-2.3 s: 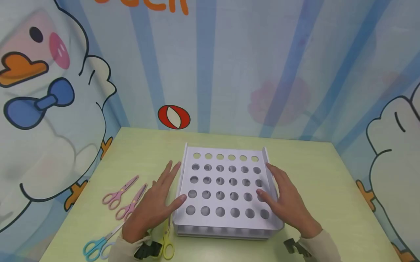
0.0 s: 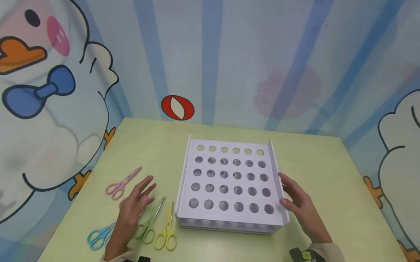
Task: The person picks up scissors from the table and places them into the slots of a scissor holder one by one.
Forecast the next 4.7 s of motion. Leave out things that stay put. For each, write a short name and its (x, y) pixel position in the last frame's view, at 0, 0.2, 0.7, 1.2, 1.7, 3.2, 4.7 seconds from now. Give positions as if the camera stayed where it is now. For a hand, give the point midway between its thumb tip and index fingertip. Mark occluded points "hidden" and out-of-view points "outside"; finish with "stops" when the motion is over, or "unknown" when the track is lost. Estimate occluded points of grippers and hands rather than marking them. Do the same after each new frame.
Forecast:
left hand: (153, 181) (148, 185) (145, 186) (139, 190) (138, 191) (139, 192) (140, 188)

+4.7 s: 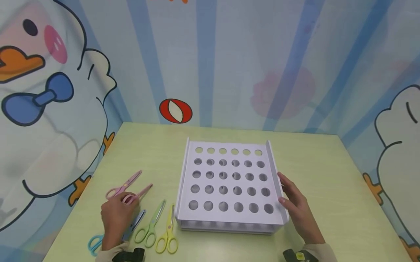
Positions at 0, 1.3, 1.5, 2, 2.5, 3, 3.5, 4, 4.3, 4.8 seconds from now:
pink scissors with blade cover: (136, 197) (138, 185) (148, 187) (180, 191) (190, 199) (190, 201) stops
left hand: (140, 192) (149, 179) (161, 181) (187, 188) (196, 195) (196, 197) (197, 198) (197, 198) (196, 195) (187, 187)

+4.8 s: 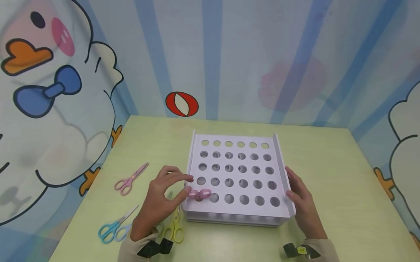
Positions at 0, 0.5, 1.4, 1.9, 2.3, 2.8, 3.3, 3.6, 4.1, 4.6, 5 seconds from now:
pink scissors with blade cover: (131, 180) (131, 180) (131, 180) (131, 178) (130, 179) (132, 180) (134, 182) (135, 182) (134, 178) (132, 173) (133, 169)
left hand: (193, 179) (167, 169) (141, 163) (139, 173) (134, 176) (135, 178) (138, 178) (139, 178) (140, 175) (141, 170) (143, 167)

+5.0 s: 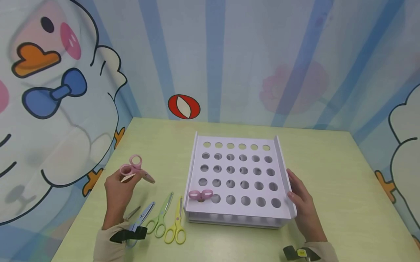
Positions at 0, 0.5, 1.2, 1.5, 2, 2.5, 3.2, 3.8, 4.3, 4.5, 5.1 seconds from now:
pink scissors with blade cover: (136, 170) (143, 162) (172, 163) (187, 164) (197, 170) (202, 176) stops
left hand: (145, 168) (153, 163) (179, 164) (191, 164) (199, 170) (203, 174) (203, 175) (198, 168) (183, 162) (179, 164) (166, 171)

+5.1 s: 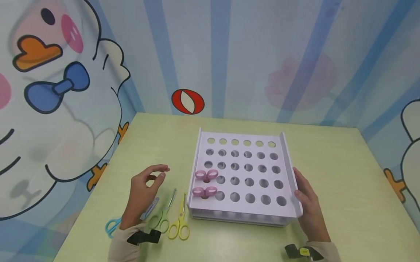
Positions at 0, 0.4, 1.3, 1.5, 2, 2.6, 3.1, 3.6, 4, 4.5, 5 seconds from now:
teal-handled scissors: (114, 226) (114, 226) (127, 210) (128, 208) (127, 210) (128, 208) (128, 200) (133, 194) (136, 186) (147, 177) (174, 158)
light blue scissors: (148, 210) (148, 210) (141, 220) (142, 220) (142, 221) (142, 221) (142, 221) (142, 221) (142, 221) (142, 221) hidden
left hand: (169, 167) (161, 177) (145, 201) (137, 204) (130, 209) (133, 205) (137, 196) (144, 189) (147, 181) (160, 172) (183, 158)

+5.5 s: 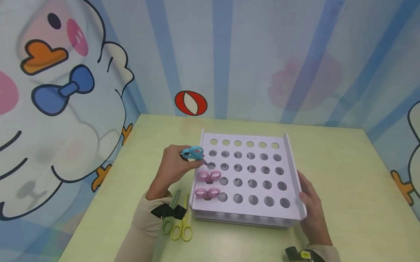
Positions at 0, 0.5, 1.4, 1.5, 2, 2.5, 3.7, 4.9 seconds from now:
teal-handled scissors: (196, 155) (201, 157) (212, 164) stops
left hand: (202, 158) (205, 158) (208, 160) (208, 161) (207, 162) (188, 161) (149, 201) (150, 215)

